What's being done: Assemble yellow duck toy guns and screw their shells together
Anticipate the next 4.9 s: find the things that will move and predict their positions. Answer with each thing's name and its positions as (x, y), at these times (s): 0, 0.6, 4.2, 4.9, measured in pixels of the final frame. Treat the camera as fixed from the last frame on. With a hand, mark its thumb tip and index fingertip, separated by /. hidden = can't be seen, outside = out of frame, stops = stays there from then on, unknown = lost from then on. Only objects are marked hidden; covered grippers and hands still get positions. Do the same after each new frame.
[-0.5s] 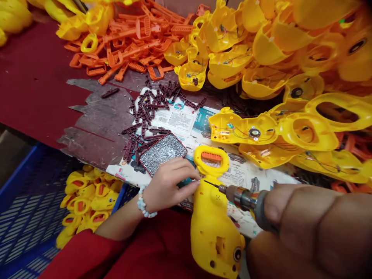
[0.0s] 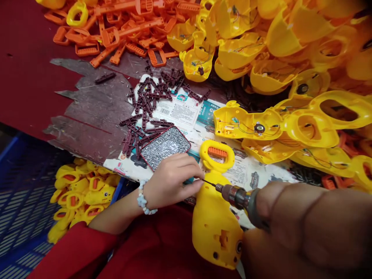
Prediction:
assembled yellow duck toy gun: (215, 213) (213, 203) (218, 210) (218, 210)
left hand: (203, 179)/(203, 181) outside/(246, 253) (184, 158)/(185, 163) (204, 178)/(202, 177)

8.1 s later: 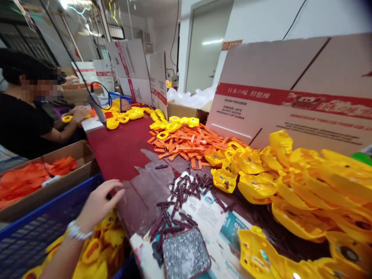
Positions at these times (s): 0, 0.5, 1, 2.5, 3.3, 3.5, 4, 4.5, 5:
yellow duck shell half: hidden (162, 122) (167, 129) hidden outside outside outside outside outside
maroon plastic rod: (232, 207) (232, 207) (232, 207) (232, 207) (232, 207) (232, 207) (243, 214) (251, 276) outside
left hand: (120, 190)/(120, 189) (181, 128)/(179, 125) (158, 140)/(160, 139) unknown

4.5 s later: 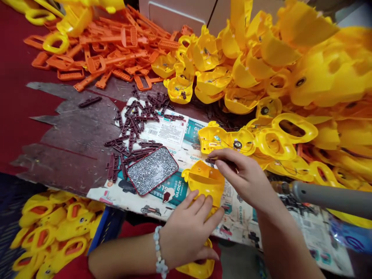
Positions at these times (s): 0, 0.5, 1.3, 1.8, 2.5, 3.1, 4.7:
yellow duck shell half: (203, 203) (202, 205) (206, 191) (202, 200) (201, 211) (205, 197) (214, 211)
maroon plastic rod: (212, 160) (202, 166) hidden hidden hidden hidden hidden
maroon plastic rod: hidden hidden hidden (138, 114) (239, 183) (214, 181) (223, 184)
left hand: (221, 263)/(223, 210) (222, 264)/(222, 209) (224, 215)/(220, 208) (224, 250)/(219, 208) (222, 254)/(223, 209) (227, 254)/(222, 214) (96, 135)/(110, 125)
right hand: (217, 161)/(210, 161) (213, 170)/(207, 175) (192, 156)/(190, 158) (135, 120)/(141, 117) (239, 185)/(233, 179) (229, 178)/(219, 179) unknown

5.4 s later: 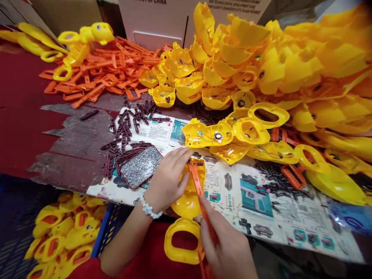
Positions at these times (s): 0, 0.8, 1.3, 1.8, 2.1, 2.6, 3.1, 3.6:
yellow duck shell half: (187, 201) (192, 202) (198, 204) (200, 203) (199, 203) (202, 205) (202, 209) (200, 209)
maroon plastic rod: (195, 163) (194, 162) (194, 166) (197, 170) (195, 169) (196, 169) (201, 171) (200, 171)
small black spring: hidden hidden hidden hidden hidden (269, 173) (203, 191) (194, 182)
left hand: (185, 171)/(193, 154) (193, 169)/(192, 162) (194, 171)/(195, 162) (197, 173)/(196, 166) (196, 170)/(197, 166) (197, 171)/(197, 167) (196, 172)/(195, 169) (192, 176)/(194, 169)
right hand: (205, 222)/(199, 197) (205, 211)/(201, 198) (206, 217)/(204, 206) (206, 220)/(201, 215) (268, 180)/(262, 177) (269, 170)/(270, 172) (203, 193)/(204, 197) (198, 187)/(194, 184)

